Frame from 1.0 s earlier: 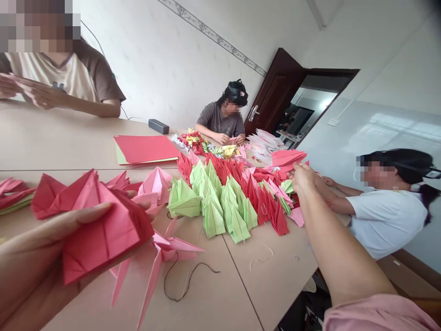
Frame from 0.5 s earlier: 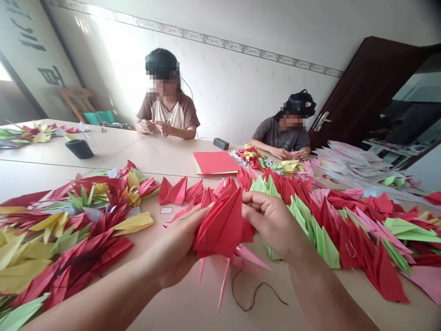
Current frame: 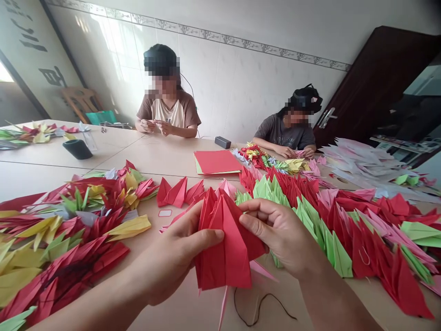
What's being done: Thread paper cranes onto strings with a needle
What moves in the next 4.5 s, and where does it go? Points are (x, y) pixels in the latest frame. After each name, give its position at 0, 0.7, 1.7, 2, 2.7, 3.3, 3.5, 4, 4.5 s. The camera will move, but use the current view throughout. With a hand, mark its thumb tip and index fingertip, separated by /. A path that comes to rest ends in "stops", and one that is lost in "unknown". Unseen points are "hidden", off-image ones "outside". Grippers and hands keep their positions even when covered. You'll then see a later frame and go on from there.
bunch of red paper cranes: (219, 244) (212, 229) (203, 226) (199, 226) (202, 217) (213, 225) (214, 224) (215, 218) (217, 215)
red folded paper crane: (247, 232) (260, 199) (232, 222) (230, 220) (218, 231) hidden hidden hidden hidden
left hand: (227, 227)/(227, 199) (215, 212)/(214, 191) (214, 216)/(214, 188) (212, 217)/(210, 184) (215, 218)/(212, 195) (215, 220)/(212, 193) (209, 214)/(212, 189) (200, 201)/(201, 174) (197, 199)/(206, 180)
right hand: (236, 214)/(233, 212) (272, 202)/(270, 188) (228, 221)/(233, 203) (236, 214)/(236, 210) (213, 248)/(215, 244) (224, 225)/(228, 199) (227, 219)/(224, 201) (232, 213)/(233, 200) (235, 210)/(236, 197)

